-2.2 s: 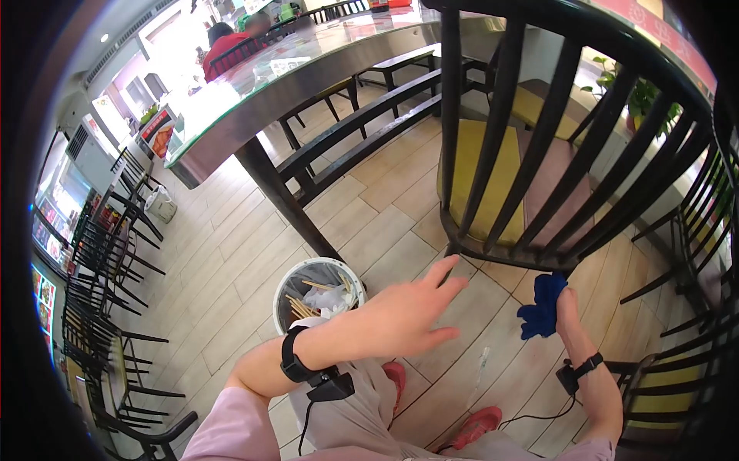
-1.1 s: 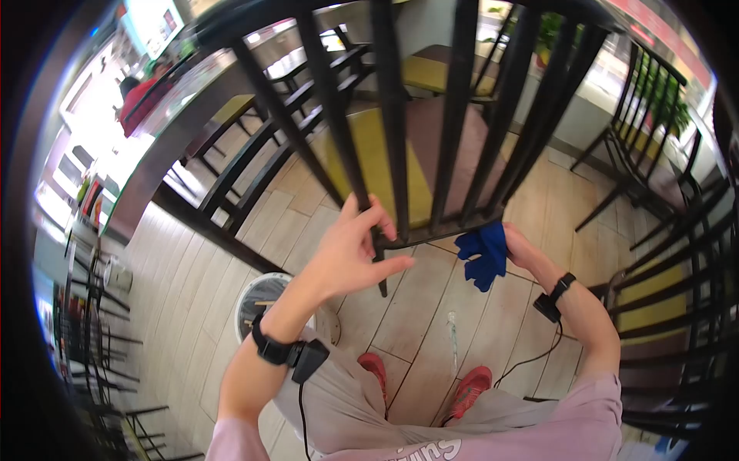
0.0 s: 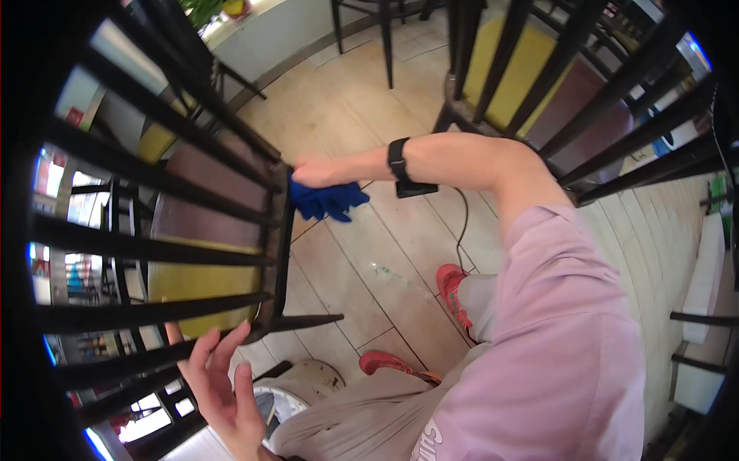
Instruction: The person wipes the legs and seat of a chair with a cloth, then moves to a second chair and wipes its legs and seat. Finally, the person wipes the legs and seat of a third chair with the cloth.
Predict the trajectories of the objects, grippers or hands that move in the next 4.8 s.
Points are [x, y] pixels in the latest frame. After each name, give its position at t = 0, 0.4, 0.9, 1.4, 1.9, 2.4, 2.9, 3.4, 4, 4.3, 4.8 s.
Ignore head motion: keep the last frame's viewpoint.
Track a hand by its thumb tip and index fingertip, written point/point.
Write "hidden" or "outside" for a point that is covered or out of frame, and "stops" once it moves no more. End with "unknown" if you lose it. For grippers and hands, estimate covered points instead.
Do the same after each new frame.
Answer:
blue cleaning cloth: [324, 199] [323, 184] [294, 133] [331, 204] [295, 173] [245, 148] [255, 154] [277, 180] [291, 177] stops
left hand: [240, 366]/[209, 332] [201, 334]/[198, 308] [267, 338]/[257, 309] [302, 366]/[290, 344] [312, 386]/[295, 363] [312, 380]/[292, 367] [315, 378]/[298, 369] [327, 378]/[310, 368] [330, 385]/[308, 377] [333, 383]/[312, 373] [336, 377]/[314, 364]
right hand: [298, 190]/[304, 207] [282, 162]/[291, 168] [278, 102]/[280, 113] [313, 162]/[312, 186] [290, 128]/[273, 140] [217, 120]/[216, 101] [245, 145]/[237, 136] [260, 164]/[254, 158] [266, 165]/[278, 154] [269, 157]/[279, 148] [276, 164]/[273, 164]

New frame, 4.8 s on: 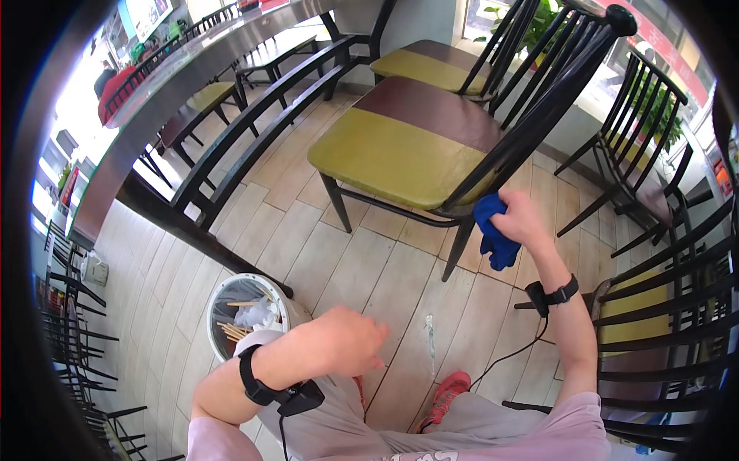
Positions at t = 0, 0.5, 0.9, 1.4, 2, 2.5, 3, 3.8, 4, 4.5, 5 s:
blue cleaning cloth: [495, 230] [489, 237] [490, 241] [468, 278] [436, 233] [518, 263] [499, 218] [450, 231] [446, 234] [372, 258] [345, 309]
black chair with green and brown seat: [416, 136] [416, 136] [416, 136] [416, 136] [416, 136] [437, 172] [416, 167] [416, 167] [416, 167] [441, 176] [470, 180]
left hand: [377, 365]/[368, 339] [381, 363]/[371, 338] [384, 364]/[373, 338] [381, 364]/[368, 340] [371, 361]/[357, 336] [366, 364]/[356, 342] [383, 351]/[384, 317] [406, 264]/[369, 216] [390, 264]/[387, 251] [339, 216]/[359, 228] [423, 280]/[398, 280]
right hand: [495, 213]/[491, 208] [488, 219]/[492, 219] [487, 221]/[492, 222] [449, 267]/[455, 266] [449, 229]/[453, 212] [515, 230]/[523, 229] [547, 164]/[475, 150] unknown

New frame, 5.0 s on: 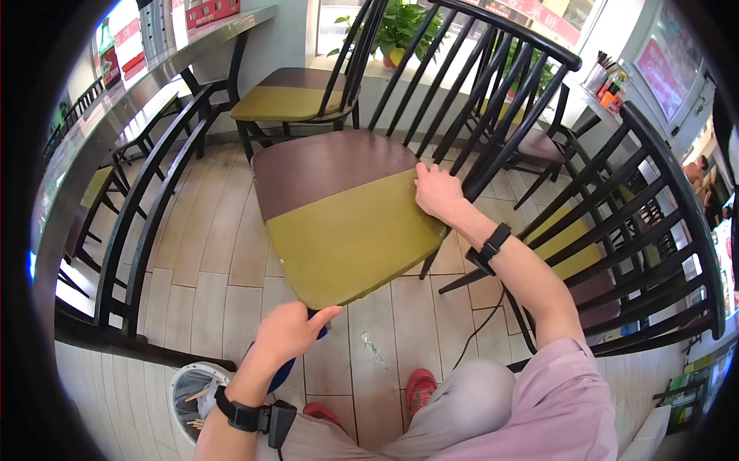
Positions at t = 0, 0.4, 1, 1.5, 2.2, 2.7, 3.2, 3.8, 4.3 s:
blue cleaning cloth: [283, 366] [374, 315] [361, 324] [366, 351] [339, 329] [348, 341] [346, 341] [351, 341] [340, 335]
black chair with green and brown seat: [346, 202] [402, 188] [427, 170] [432, 174] stops
left hand: [338, 312]/[317, 320] [385, 272]/[361, 286] [432, 306]/[419, 306] [409, 338]/[411, 333] [389, 314]/[383, 302] [403, 328]/[408, 326] [401, 332]/[407, 331] [407, 335]/[411, 335] [390, 343]/[392, 341]
right hand: [419, 185]/[425, 174] [465, 178]/[475, 174] [475, 158]/[481, 157] [380, 165]/[408, 157] [519, 402]/[542, 358] outside/[523, 448] outside [614, 399]/[638, 402] [274, 111]/[317, 124]

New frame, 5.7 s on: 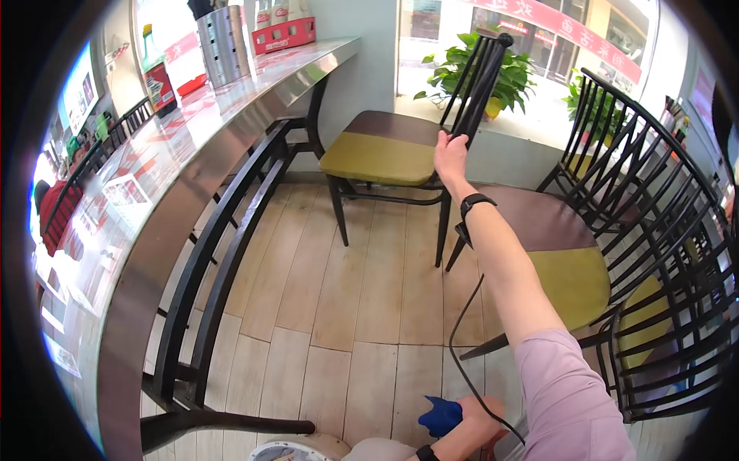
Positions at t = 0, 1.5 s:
blue cleaning cloth: [440, 416] [430, 442]
black chair with green and brown seat: [385, 145] [379, 252]
left hand: [489, 419]/[487, 415] [476, 455]/[473, 442]
right hand: [441, 132]/[452, 140] [456, 241]/[478, 228]

